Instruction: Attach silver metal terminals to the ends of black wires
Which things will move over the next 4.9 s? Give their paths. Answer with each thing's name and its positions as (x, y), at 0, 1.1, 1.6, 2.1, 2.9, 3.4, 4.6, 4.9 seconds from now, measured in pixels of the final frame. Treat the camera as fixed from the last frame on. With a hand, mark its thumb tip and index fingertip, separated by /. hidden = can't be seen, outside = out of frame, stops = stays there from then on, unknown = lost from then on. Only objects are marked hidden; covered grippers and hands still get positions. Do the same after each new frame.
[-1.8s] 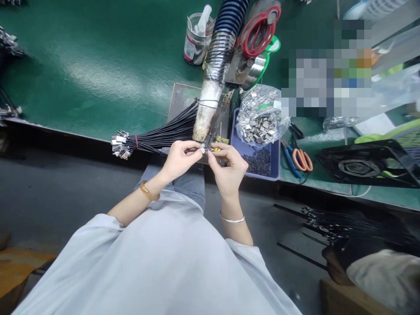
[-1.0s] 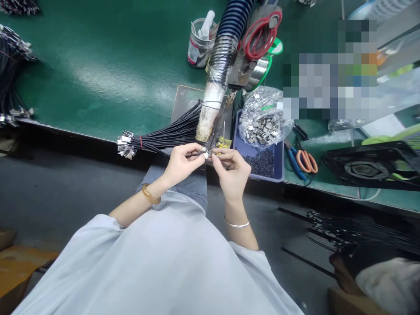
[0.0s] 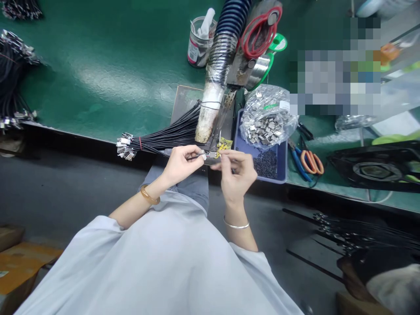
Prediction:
black wire with white tip: (193, 157) (192, 160) (194, 161) (194, 163) (195, 167) (195, 159) stops
thin metal pick: (220, 151) hidden hidden hidden hidden (226, 144) hidden hidden
silver metal terminal: (211, 156) (211, 164) (210, 159) (211, 161) (213, 164) (212, 157) stops
left hand: (205, 158)/(205, 160) (209, 165)/(205, 165) (203, 161)/(202, 165) (203, 162)/(201, 167) (206, 165)/(205, 171) (204, 158)/(209, 161) stops
right hand: (224, 155)/(223, 160) (248, 152)/(252, 157) (210, 161)/(208, 163) (212, 159)/(211, 165) (214, 156)/(212, 166) (236, 161)/(237, 155) (211, 157)/(210, 165) (211, 155)/(210, 160)

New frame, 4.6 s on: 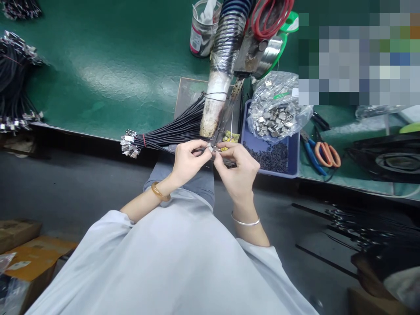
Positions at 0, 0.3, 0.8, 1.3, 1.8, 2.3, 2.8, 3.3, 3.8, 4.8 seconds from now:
black wire with white tip: hidden hidden hidden hidden hidden hidden (179, 157) (190, 154) (195, 156) (196, 153)
thin metal pick: hidden hidden hidden hidden (273, 165) (256, 143) hidden hidden hidden hidden
silver metal terminal: hidden hidden hidden hidden hidden hidden hidden (269, 141) (216, 154) (216, 152)
left hand: (209, 150)/(213, 153) (210, 150)/(212, 153) (210, 149)/(212, 152) (210, 150)/(213, 153) (208, 158)/(210, 166) (190, 171)/(191, 176) (204, 172)/(202, 178) (213, 156)/(204, 154) (213, 158)/(210, 161) (214, 157)/(206, 159)
right hand: (216, 152)/(216, 160) (216, 150)/(215, 155) (216, 149)/(216, 155) (216, 152)/(216, 160) (291, 183)/(288, 182) (253, 147)/(258, 153) unknown

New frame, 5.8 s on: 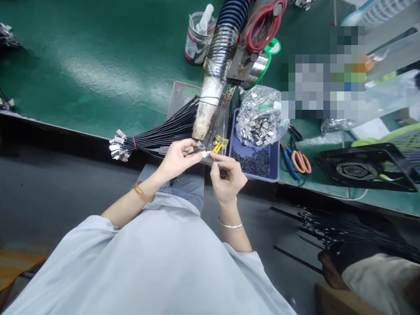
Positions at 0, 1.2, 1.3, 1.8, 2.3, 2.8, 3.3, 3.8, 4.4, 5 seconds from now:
right hand: (211, 162)/(211, 166) (210, 158)/(209, 161) stops

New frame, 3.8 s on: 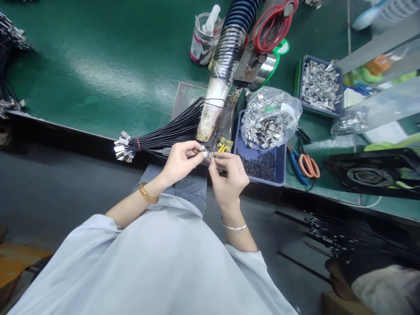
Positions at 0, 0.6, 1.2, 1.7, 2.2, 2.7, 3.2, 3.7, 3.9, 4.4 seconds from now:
black wire with white tip: (192, 155) (193, 155) (192, 156) (192, 164) (193, 161) (191, 158) (194, 163) (195, 166) (193, 166) (194, 158)
silver metal terminal: (211, 155) (211, 152) (211, 154) (209, 164) (211, 169) (208, 161) (211, 160) (210, 163) (212, 163) (212, 158)
left hand: (208, 155)/(205, 155) (207, 156)/(209, 154) (206, 157)/(207, 156) (206, 168)/(205, 170) (210, 168)/(206, 169) (204, 160)/(201, 165) (204, 162)/(202, 167) (205, 164)/(205, 170) (206, 166)/(206, 169) (205, 158)/(207, 162)
right hand: (213, 158)/(212, 164) (211, 157)/(212, 161) (213, 159)/(211, 163) (210, 162)/(210, 167) (234, 147)/(239, 150) (245, 148)/(248, 153) (212, 159)/(215, 159) (212, 160)/(213, 159) (214, 158)/(213, 156) (235, 162)/(237, 158)

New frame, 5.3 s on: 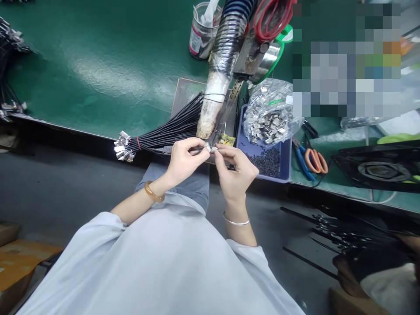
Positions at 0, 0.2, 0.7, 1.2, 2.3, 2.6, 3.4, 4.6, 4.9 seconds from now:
black wire with white tip: (196, 151) (196, 153) (177, 175) hidden hidden hidden hidden hidden hidden
black wire with white tip: hidden hidden hidden hidden (188, 158) (190, 158) (191, 153) (194, 150) (193, 150)
silver metal terminal: (213, 150) (213, 153) (180, 183) hidden hidden hidden hidden hidden hidden
silver metal terminal: hidden hidden hidden (250, 145) (222, 157) (212, 157) (220, 153) (214, 149) (214, 147)
left hand: (208, 150)/(209, 154) (207, 153)/(208, 157) (192, 159)/(191, 156) (176, 123)/(174, 121) (203, 156)/(204, 160) (204, 160)/(202, 164) (206, 156)/(205, 158) (207, 150)/(208, 152) (207, 149)/(207, 153)
right hand: (217, 151)/(214, 154) (227, 154)/(225, 157) (245, 160)/(251, 166) (249, 145)/(251, 148) (225, 161)/(224, 162) (218, 159)/(217, 163) (227, 158)/(226, 161) (215, 157)/(212, 161) (214, 156)/(211, 161)

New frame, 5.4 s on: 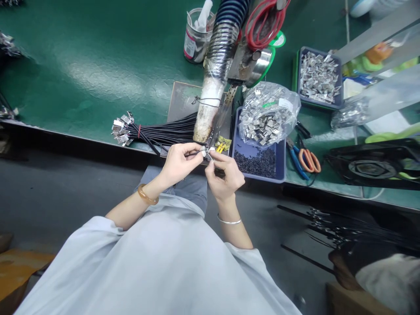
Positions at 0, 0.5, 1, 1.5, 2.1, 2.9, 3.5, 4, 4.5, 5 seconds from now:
black wire with white tip: (190, 154) (191, 155) (191, 154) (189, 156) (190, 156) (188, 158) (186, 167) (188, 157) (188, 164) (189, 165)
silver metal terminal: (211, 151) (210, 153) (210, 153) (209, 154) (208, 153) (207, 156) (205, 173) (207, 161) stops
left hand: (203, 155)/(207, 156) (203, 155)/(209, 155) (204, 153)/(208, 152) (203, 155)/(205, 155) (202, 154)/(207, 153) (201, 157)/(204, 158) (201, 174)/(197, 176) (199, 162)/(196, 166) (196, 165)/(193, 171) (197, 163)/(194, 170)
right hand: (209, 161)/(206, 166) (211, 157)/(212, 162) (211, 156)/(211, 162) (213, 156)/(215, 162) (211, 155)/(211, 160) (217, 160)/(216, 158) (242, 145)/(242, 148) (248, 147)/(249, 150) (207, 160)/(205, 167) (206, 161)/(204, 169)

